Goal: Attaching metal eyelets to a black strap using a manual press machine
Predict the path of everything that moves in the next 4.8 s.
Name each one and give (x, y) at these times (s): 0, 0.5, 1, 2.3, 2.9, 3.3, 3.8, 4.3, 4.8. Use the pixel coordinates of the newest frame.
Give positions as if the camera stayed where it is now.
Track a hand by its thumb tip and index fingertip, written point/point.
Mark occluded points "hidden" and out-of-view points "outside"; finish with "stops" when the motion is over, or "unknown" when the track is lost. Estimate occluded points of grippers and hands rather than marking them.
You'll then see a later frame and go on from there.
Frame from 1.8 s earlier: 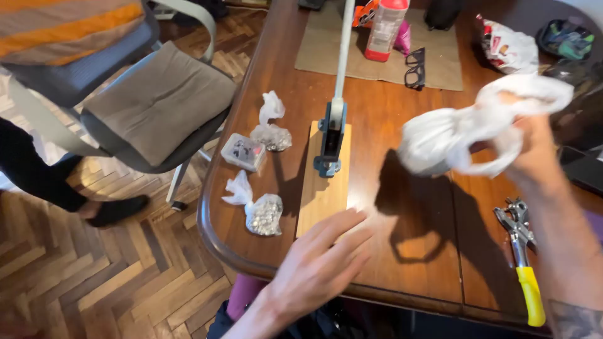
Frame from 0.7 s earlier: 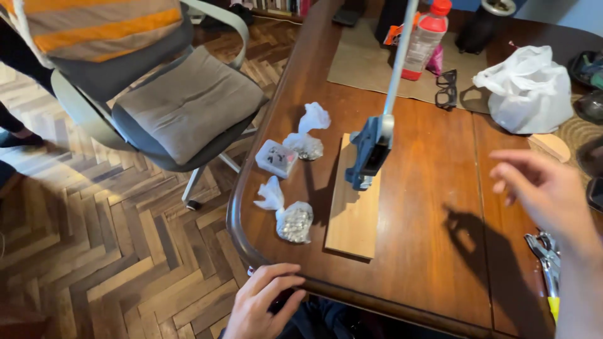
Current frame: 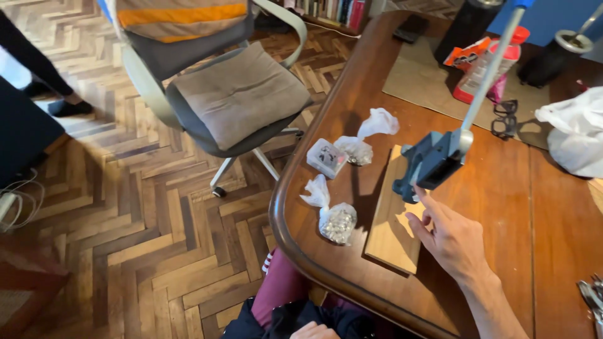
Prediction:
small clear plastic box of metal dies: (326, 160) (326, 160) (331, 158) (414, 253) (415, 254) (413, 249) stops
clear plastic lid with label: (326, 155) (326, 155) (331, 154) (477, 219) (470, 214) stops
left hand: (355, 335)/outside (337, 241)/(330, 240) (327, 171)/(330, 139) (410, 269)/(402, 227) (413, 266)/(404, 252) (406, 261)/(409, 248) (413, 265)/(418, 244) (414, 266)/(413, 248) (415, 264)/(406, 234)
right hand: (411, 216)/(416, 186) (408, 218)/(417, 186) (421, 221)/(421, 209) (474, 235)/(482, 209) (449, 238)/(451, 229) (413, 262)/(410, 257) (430, 262)/(419, 253) (481, 238)/(440, 252) (452, 250)/(415, 239)

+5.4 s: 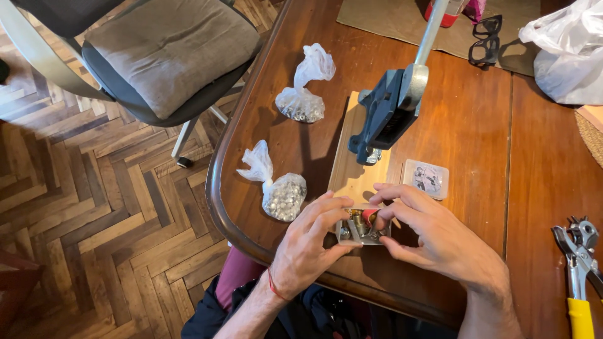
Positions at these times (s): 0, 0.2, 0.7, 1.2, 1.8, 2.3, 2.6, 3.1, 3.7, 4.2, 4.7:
small clear plastic box of metal dies: (363, 226) (363, 226) (367, 226) (365, 225) (365, 223) (315, 185) (230, 118) (277, 49) hidden hidden hidden
clear plastic lid with label: (425, 179) (425, 179) (425, 179) (425, 179) (425, 179) (425, 179) (421, 177) (450, 163) (449, 169) stops
small cylindrical metal die: hidden hidden (397, 220) (424, 203) (387, 219) hidden hidden hidden hidden hidden hidden
black garment with eyelet strap: (311, 315) (311, 315) (311, 315) (311, 315) (311, 315) (311, 315) (311, 315) (311, 315) (311, 315) outside outside
left hand: (363, 242)/(349, 215) (364, 243)/(348, 215) (362, 243)/(348, 217) (360, 243)/(355, 223) (362, 243)/(340, 218) (320, 204)/(301, 169) (243, 137)/(225, 101) (284, 74)/(267, 41) (186, 156)/(184, 159) (313, 326)/(311, 285) outside
right hand: (380, 238)/(382, 232) (380, 239)/(382, 233) (394, 227)/(391, 213) (431, 211)/(441, 206) (385, 227)/(387, 216) (426, 189)/(423, 185) (414, 200)/(422, 164) (441, 176)/(450, 153) (338, 329)/(350, 318) outside (334, 328)/(335, 313)

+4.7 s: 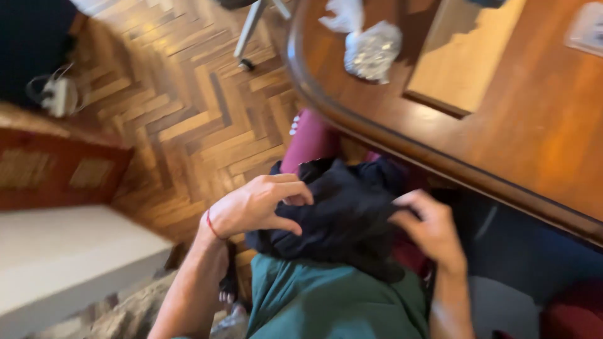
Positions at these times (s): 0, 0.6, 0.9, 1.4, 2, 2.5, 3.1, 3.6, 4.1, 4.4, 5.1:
black garment with eyelet strap: (334, 217) (339, 219) (335, 225) (327, 232) outside outside outside outside (366, 296) (408, 273) (472, 227)
left hand: (307, 236)/(308, 200) (332, 198)/(318, 165) (345, 187)/(357, 159) (334, 250)/(328, 244) outside (130, 267)/(96, 235) (54, 176)/(28, 157) (302, 270)/(318, 215) (406, 304)/(398, 294) (417, 293)/(401, 283) (415, 255)/(412, 249)
right hand: (393, 216)/(396, 204) (424, 231)/(436, 227) (404, 278)/(408, 268) (417, 238)/(402, 219) (389, 296)/(404, 247) outside/(463, 305) (416, 259)/(427, 257) outside (458, 326)/(467, 318) (460, 299)/(467, 290) outside

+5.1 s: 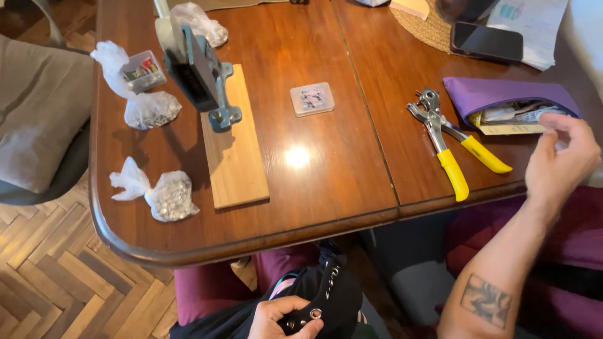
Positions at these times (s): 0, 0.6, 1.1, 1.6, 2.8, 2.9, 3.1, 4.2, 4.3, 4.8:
black garment with eyelet strap: (306, 301) (310, 289) (309, 292) (266, 327) outside outside outside outside outside outside
yellow seam ripper: hidden (529, 114) (537, 114) hidden outside outside outside (316, 303) (315, 302) (326, 282)
left hand: (323, 321)/(318, 318) (332, 315)/(324, 311) (328, 317)/(322, 311) (297, 310)/(295, 290) outside outside outside outside outside outside
right hand: (556, 137)/(542, 117) (520, 118)/(522, 107) (532, 99)/(534, 93) (481, 168)/(481, 174) outside outside outside (309, 337)/(300, 322) (311, 318)/(284, 297) (323, 292)/(306, 267)

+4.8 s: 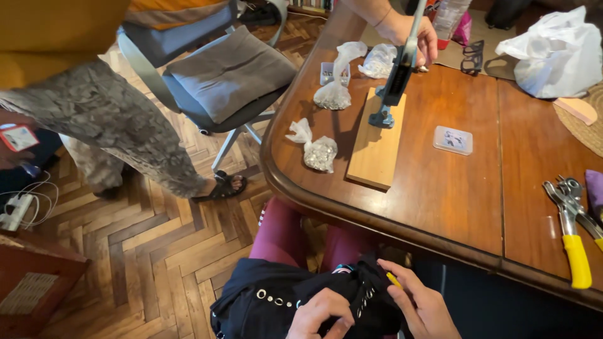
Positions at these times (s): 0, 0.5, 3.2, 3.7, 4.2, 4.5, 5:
black garment with eyelet strap: (301, 297) (298, 287) (292, 265) (291, 286) (291, 277) (289, 273) (287, 269)
yellow seam ripper: (395, 281) (373, 307) hidden (384, 299) (360, 311) (356, 311) (352, 307)
left hand: (352, 316)/(351, 321) (354, 309)/(354, 302) (345, 279)/(345, 273) (335, 290)/(337, 271) (334, 296)/(336, 276) (332, 296)/(335, 277) (332, 291)/(332, 272)
right hand: (391, 285)/(382, 261) (370, 311)/(376, 305) unknown

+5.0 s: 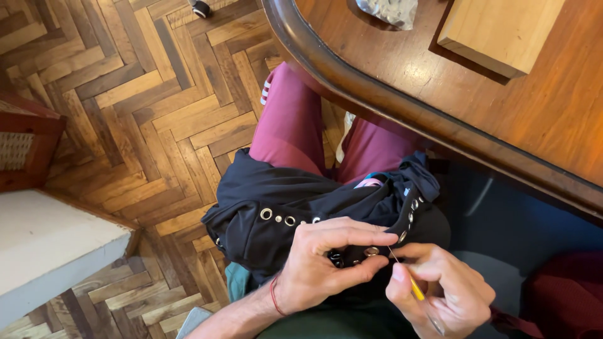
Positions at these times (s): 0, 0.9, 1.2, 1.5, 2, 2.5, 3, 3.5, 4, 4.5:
yellow seam ripper: (416, 288) (399, 257) (398, 255) (397, 256) (397, 253) (397, 249) (396, 246) (483, 256) (462, 210) (461, 206)
left hand: (386, 259)/(392, 237) (387, 262)/(392, 224) (386, 253)/(387, 198) (390, 246)/(386, 188) (393, 245)/(393, 196) (394, 242)/(397, 200) (394, 239)/(400, 201) (386, 234)/(381, 182) (393, 249)/(382, 204) (392, 252)/(383, 222)
right hand: (398, 256)/(410, 289) (402, 267)/(400, 261) (398, 266)/(398, 260) (398, 266)/(399, 262) (399, 260)/(397, 260) (395, 253)/(397, 258) (395, 250)/(396, 254) (491, 266)/(467, 251) (410, 241)/(443, 230) (410, 237)/(443, 226)

